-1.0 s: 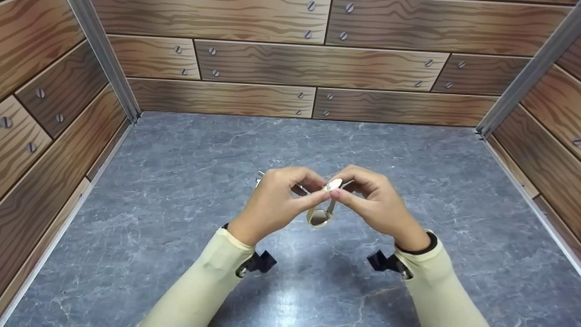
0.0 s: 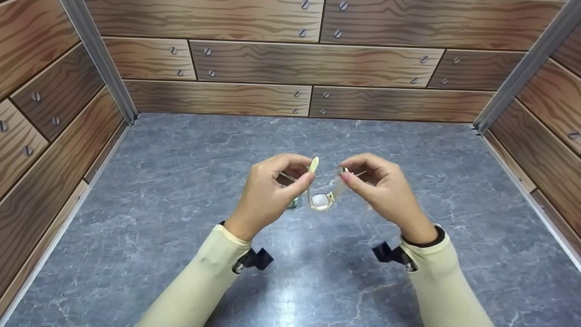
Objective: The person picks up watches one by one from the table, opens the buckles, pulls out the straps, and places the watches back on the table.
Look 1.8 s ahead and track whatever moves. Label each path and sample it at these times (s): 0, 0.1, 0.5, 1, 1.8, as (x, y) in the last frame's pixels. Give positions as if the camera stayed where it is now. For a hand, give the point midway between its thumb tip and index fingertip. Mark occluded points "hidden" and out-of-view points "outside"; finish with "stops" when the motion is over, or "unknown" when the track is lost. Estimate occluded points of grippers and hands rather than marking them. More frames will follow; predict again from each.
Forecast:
cream strap watch: (320, 199) (322, 200) (321, 198) (324, 216) (322, 204)
left hand: (322, 174) (323, 176) (322, 175) (327, 185) (324, 180)
right hand: (349, 176) (349, 176) (346, 177) (345, 185) (332, 180)

